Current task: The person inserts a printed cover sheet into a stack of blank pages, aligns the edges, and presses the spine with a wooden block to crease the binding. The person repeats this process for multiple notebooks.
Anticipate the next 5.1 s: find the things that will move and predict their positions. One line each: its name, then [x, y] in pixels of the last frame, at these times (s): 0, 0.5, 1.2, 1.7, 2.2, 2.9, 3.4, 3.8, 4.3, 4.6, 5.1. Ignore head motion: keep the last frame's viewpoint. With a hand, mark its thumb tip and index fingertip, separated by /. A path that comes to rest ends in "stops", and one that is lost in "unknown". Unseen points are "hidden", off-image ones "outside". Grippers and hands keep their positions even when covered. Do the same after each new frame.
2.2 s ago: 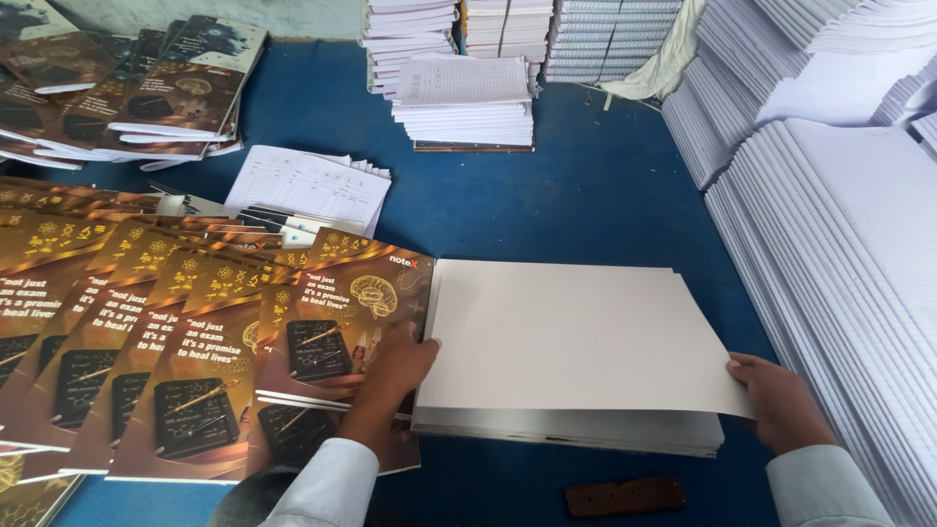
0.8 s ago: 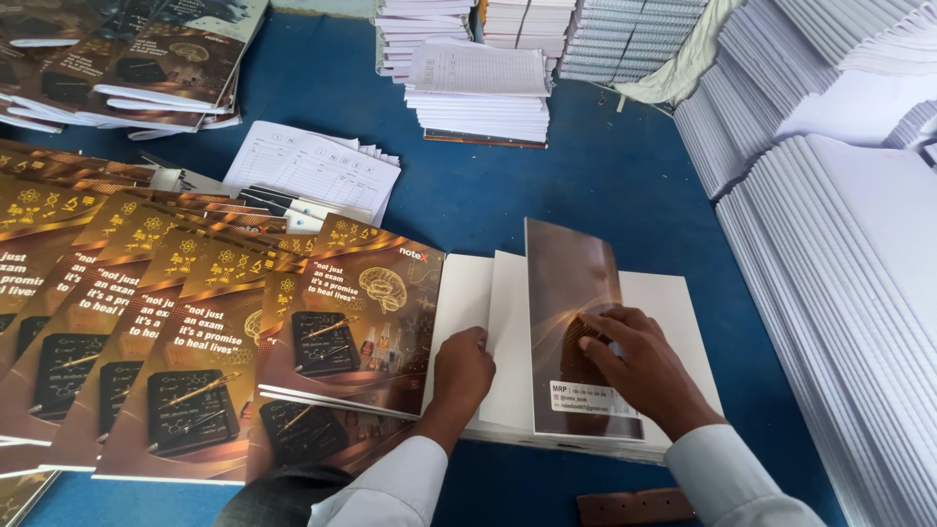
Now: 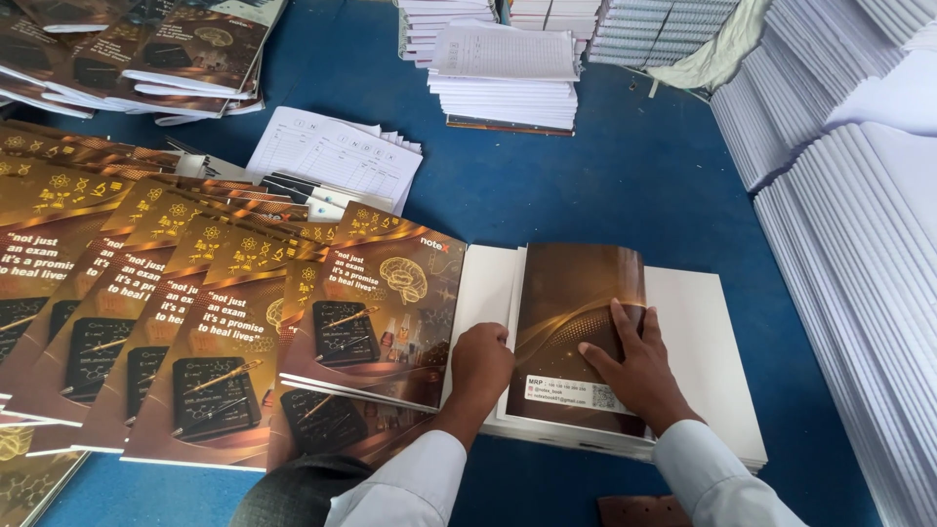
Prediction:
brown wooden block: [641, 512] [641, 512] [641, 512] [641, 512] [641, 512] [661, 510] [644, 490] [645, 421] [645, 379] [647, 294] [638, 274]
left hand: [500, 345]/[506, 335] [511, 350]/[507, 336] [510, 346]/[508, 335] [518, 341]/[519, 329] [559, 395]/[541, 353] [565, 375]/[570, 330] [560, 368]/[570, 329] [557, 384]/[563, 334] [545, 412]/[572, 329] [546, 409]/[571, 328] [548, 400]/[572, 329]
right hand: [581, 347]/[614, 300] [572, 352]/[606, 306] [571, 354]/[606, 308] [566, 356]/[619, 320] [619, 361]/[629, 340] [649, 501]/[666, 497] [656, 497]/[645, 485] [642, 425]/[629, 392] [647, 384]/[637, 356] [650, 299]/[645, 273] [644, 277]/[641, 256]

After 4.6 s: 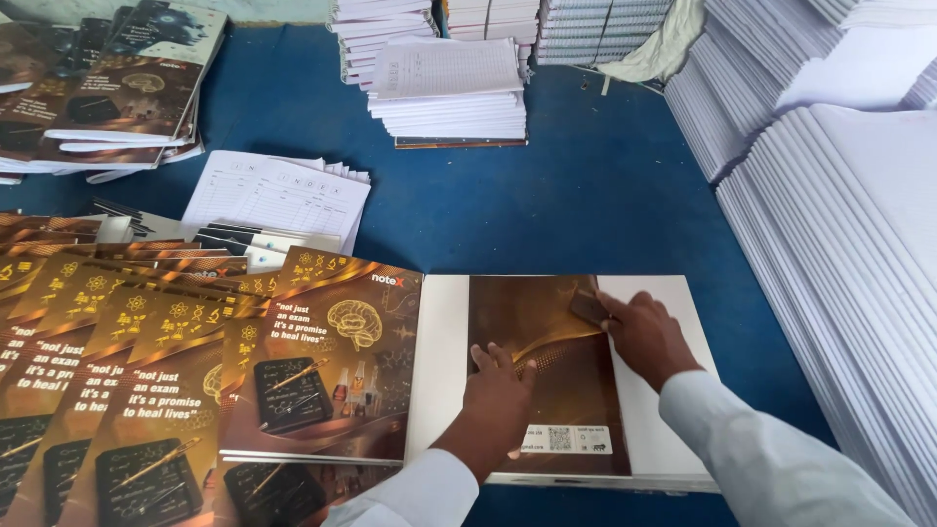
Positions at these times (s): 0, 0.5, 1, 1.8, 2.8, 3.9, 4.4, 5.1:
brown wooden block: [605, 315] [596, 292] [617, 420] [631, 499] stops
brown printed cover sheet, white inside: [542, 369] [544, 373] [550, 374] [551, 377] [445, 313] [332, 359] stops
brown printed cover sheet, white inside: [651, 410] [651, 410] [651, 410] [651, 410] [651, 410] [585, 390] [604, 387] [564, 370]
left hand: [511, 454]/[531, 359] [512, 443]/[531, 362] [516, 445]/[538, 364] [514, 438]/[536, 363] [433, 383]/[413, 334] [382, 363]/[363, 348] [448, 373]/[440, 352] [468, 382]/[465, 357]
right hand: [608, 320]/[601, 292] [601, 296]/[596, 273] [626, 432]/[609, 406] [620, 431]/[630, 404] [662, 403]/[695, 392] [743, 383]/[743, 374] [765, 350]/[766, 353] [582, 361]/[568, 342]

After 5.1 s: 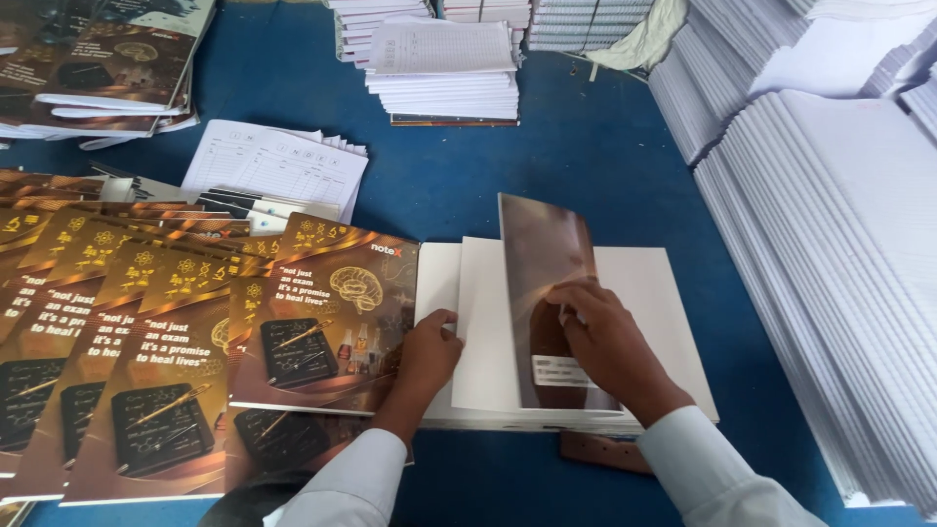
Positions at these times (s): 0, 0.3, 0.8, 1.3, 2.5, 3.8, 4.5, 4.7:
brown wooden block: [606, 452] [606, 452] [606, 452] [606, 452] [606, 452] [598, 453] [590, 362] [586, 325]
brown printed cover sheet, white inside: [549, 310] [534, 311] [524, 322] [521, 324] [529, 324] stops
left hand: [458, 340]/[455, 318] [459, 341]/[458, 316] [458, 340]/[459, 326] [465, 343]/[460, 336] [499, 361]/[491, 333] [511, 347]/[522, 322] stops
right hand: [565, 312]/[553, 298] [531, 329]/[555, 265] [513, 338]/[550, 273] [507, 342]/[543, 280] [559, 331]/[565, 307] [613, 453]/[598, 446] [600, 368]/[582, 338] [592, 329]/[580, 303]

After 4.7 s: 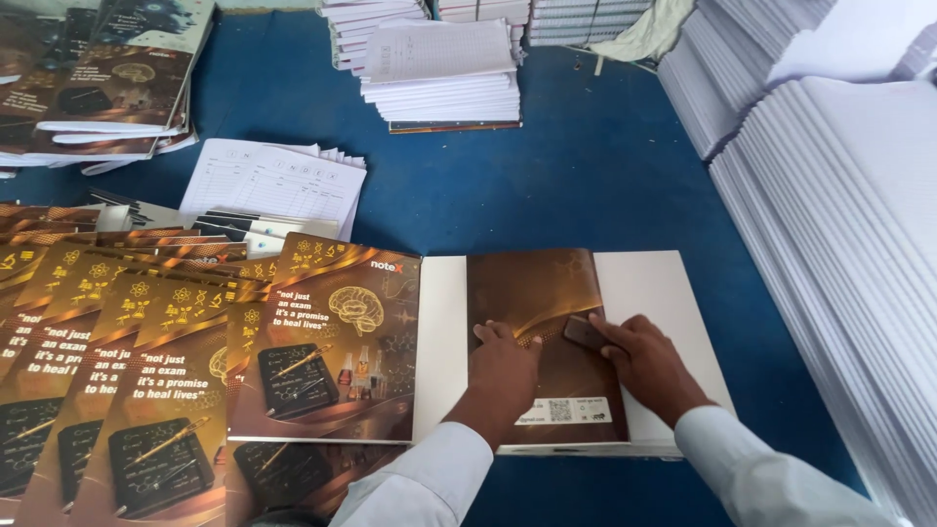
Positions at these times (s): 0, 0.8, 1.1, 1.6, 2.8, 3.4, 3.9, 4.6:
brown wooden block: [600, 340] [584, 263] [591, 332] [608, 413] [642, 511] stops
brown printed cover sheet, white inside: [542, 343] [542, 351] [538, 349] [544, 345] [543, 346] [493, 333] [399, 307] [337, 340]
left hand: [521, 375]/[534, 337] [521, 383]/[532, 339] [523, 372]/[535, 339] [531, 362]/[540, 345] [532, 372]/[539, 346] [569, 373]/[531, 313] [393, 352]/[352, 288] [338, 346]/[291, 307]
right hand: [607, 347]/[594, 319] [590, 263]/[581, 240] [601, 333]/[586, 312] [617, 421]/[600, 411] [612, 388]/[615, 382] [599, 370]/[579, 376] [622, 387]/[632, 373] [678, 370]/[723, 375]

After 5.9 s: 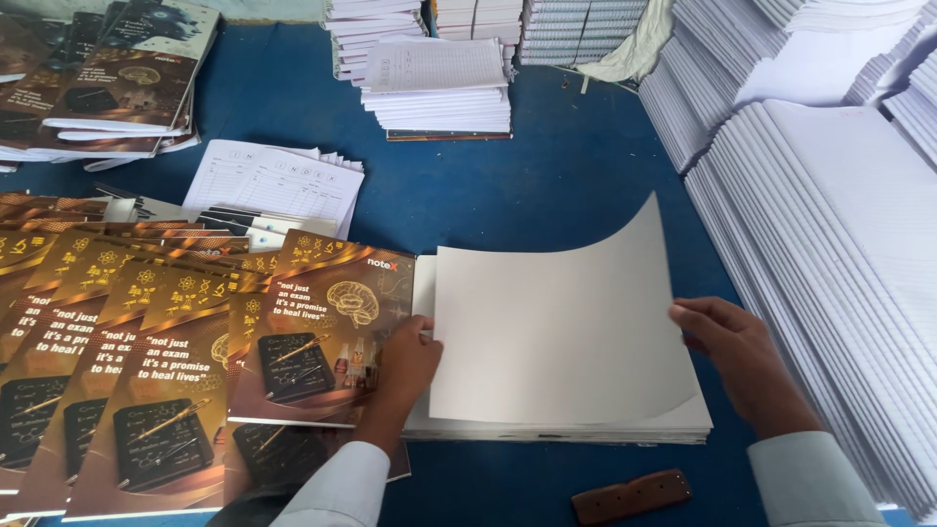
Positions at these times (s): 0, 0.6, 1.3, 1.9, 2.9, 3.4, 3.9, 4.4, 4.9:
brown wooden block: [631, 496] [631, 496] [631, 496] [631, 496] [631, 496] [631, 496] [620, 500] [592, 473] [577, 410]
brown printed cover sheet, white inside: [559, 334] [492, 320] [456, 331] [452, 332] [474, 323] [487, 333] [509, 335] stops
left hand: [439, 345]/[432, 327] [437, 357]/[438, 325] [438, 353]/[442, 343] [448, 354]/[443, 342] [452, 353]/[460, 340] [490, 377]/[480, 352] [493, 376]/[483, 351] [490, 374]/[509, 335] [504, 397]/[507, 337]
right hand: [673, 309]/[670, 310] [550, 334]/[540, 317] [500, 351]/[536, 287] [491, 356]/[528, 295] [492, 355]/[531, 306] [560, 373]/[567, 361] [609, 498]/[606, 478] [607, 473]/[600, 469] [578, 416]/[562, 388]

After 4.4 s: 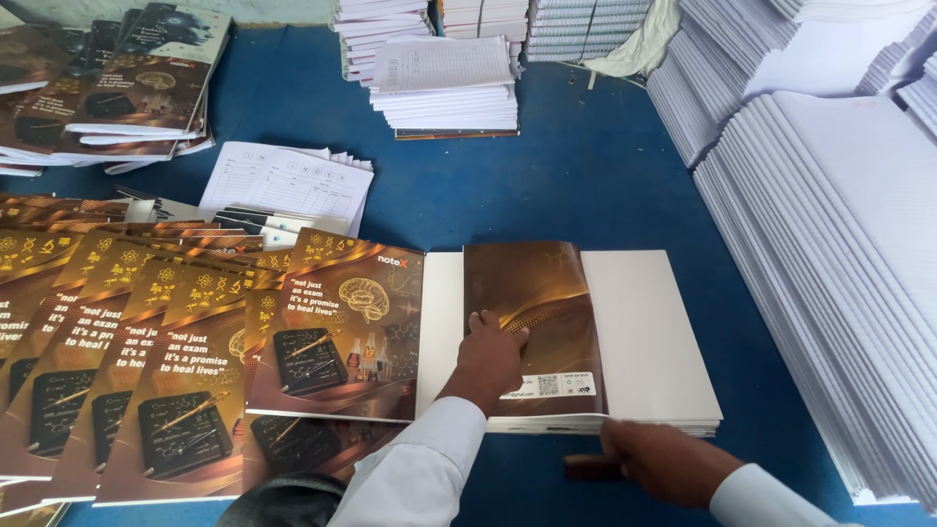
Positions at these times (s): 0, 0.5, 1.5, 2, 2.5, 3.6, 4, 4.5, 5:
brown wooden block: [609, 468] [595, 402] [578, 248] [587, 287] [604, 396] [635, 481] stops
brown printed cover sheet, white inside: [530, 326] [532, 329] [531, 330] [535, 332] [538, 332] [535, 329] [501, 323] [434, 273] [359, 311]
left hand: [507, 369]/[526, 330] [521, 391]/[524, 332] [522, 392]/[524, 328] [523, 388]/[527, 328] [519, 380]/[529, 330] [553, 386]/[540, 329] [578, 379]/[536, 311] [429, 332]/[413, 287] [310, 344]/[315, 312]
right hand: [625, 467]/[618, 463] [596, 411]/[579, 383] [584, 260]/[581, 236] [589, 299]/[578, 274] [601, 405]/[581, 379] [596, 357]/[590, 366] [581, 343]/[560, 355] [573, 356]/[564, 358] [574, 370]/[573, 367]

